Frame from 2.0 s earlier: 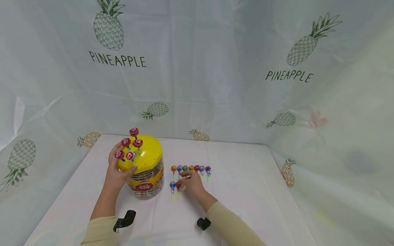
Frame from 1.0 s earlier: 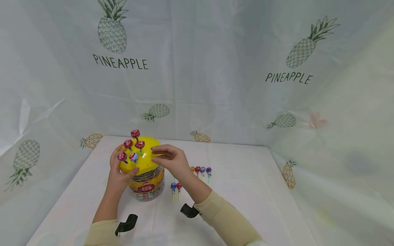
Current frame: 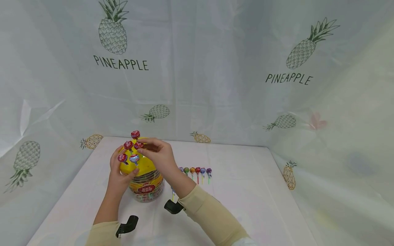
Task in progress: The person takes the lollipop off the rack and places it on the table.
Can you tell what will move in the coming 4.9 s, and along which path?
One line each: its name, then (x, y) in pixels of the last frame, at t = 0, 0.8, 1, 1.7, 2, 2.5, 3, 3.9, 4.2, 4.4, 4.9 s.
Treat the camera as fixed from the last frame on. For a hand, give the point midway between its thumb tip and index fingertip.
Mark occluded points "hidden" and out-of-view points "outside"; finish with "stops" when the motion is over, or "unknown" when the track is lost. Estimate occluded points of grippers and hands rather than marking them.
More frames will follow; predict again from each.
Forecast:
red lollipop with green stick: (139, 146) (164, 150) (170, 155) (186, 171) (187, 178) (188, 185) stops
right hand: (136, 146) (162, 150) (169, 154) (185, 171) (187, 180) (187, 187) (185, 189) (186, 187) (184, 172) (175, 166) (148, 164)

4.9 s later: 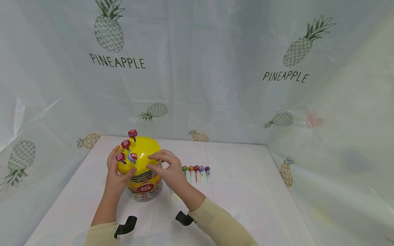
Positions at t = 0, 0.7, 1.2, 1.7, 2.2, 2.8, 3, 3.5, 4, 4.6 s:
blue and red lollipop: (133, 158) (135, 160) (152, 150) (183, 154) (193, 167) (194, 180) (193, 183) (191, 185) stops
right hand: (146, 163) (133, 162) (151, 152) (183, 155) (192, 167) (193, 182) (193, 185) (190, 187) (189, 188) (188, 168)

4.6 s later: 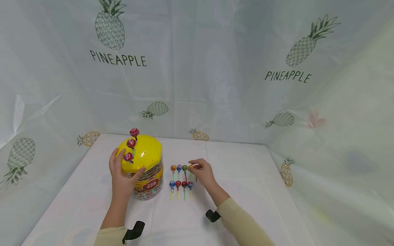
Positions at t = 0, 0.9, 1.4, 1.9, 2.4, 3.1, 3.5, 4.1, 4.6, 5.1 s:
red lollipop with yellow stick: (134, 133) (134, 133) (133, 135) (133, 134) (153, 128) (179, 148) (195, 161) (201, 176) (199, 182) (197, 184)
right hand: (188, 167) (151, 144) (135, 136) (132, 133) (153, 127) (179, 148) (195, 161) (201, 176) (200, 184) (196, 186)

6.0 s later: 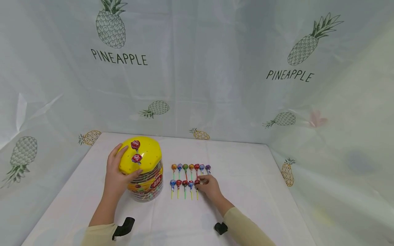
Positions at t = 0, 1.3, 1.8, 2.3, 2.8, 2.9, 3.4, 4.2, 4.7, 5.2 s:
purple and red lollipop: (137, 159) (137, 159) (137, 159) (138, 160) (140, 158) (140, 157) (155, 149) (182, 157) (196, 163) (205, 172)
right hand: (197, 184) (161, 161) (145, 160) (140, 160) (140, 158) (141, 158) (154, 151) (179, 157) (196, 164) (205, 173)

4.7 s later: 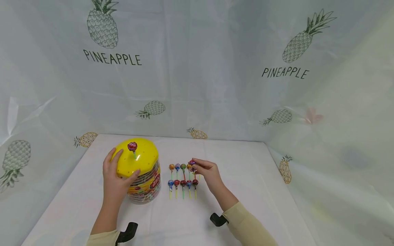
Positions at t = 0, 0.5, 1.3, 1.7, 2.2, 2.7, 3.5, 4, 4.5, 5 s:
purple and red lollipop: (192, 163) (202, 171) (202, 182) stops
right hand: (193, 164) (202, 172) (202, 183) (201, 184) (200, 185) (202, 174) (173, 157) (152, 153) (134, 148) (128, 149)

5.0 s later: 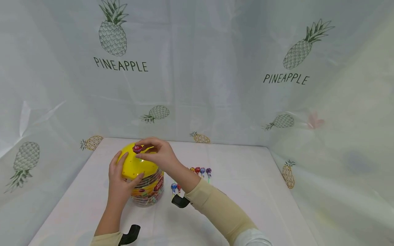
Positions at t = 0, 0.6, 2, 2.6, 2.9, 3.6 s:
dark pink lollipop with green stick: (137, 150) (143, 147) (189, 159) (204, 171) (209, 175) (212, 184)
right hand: (135, 151) (139, 148) (190, 158) (206, 171) (211, 175) (212, 186)

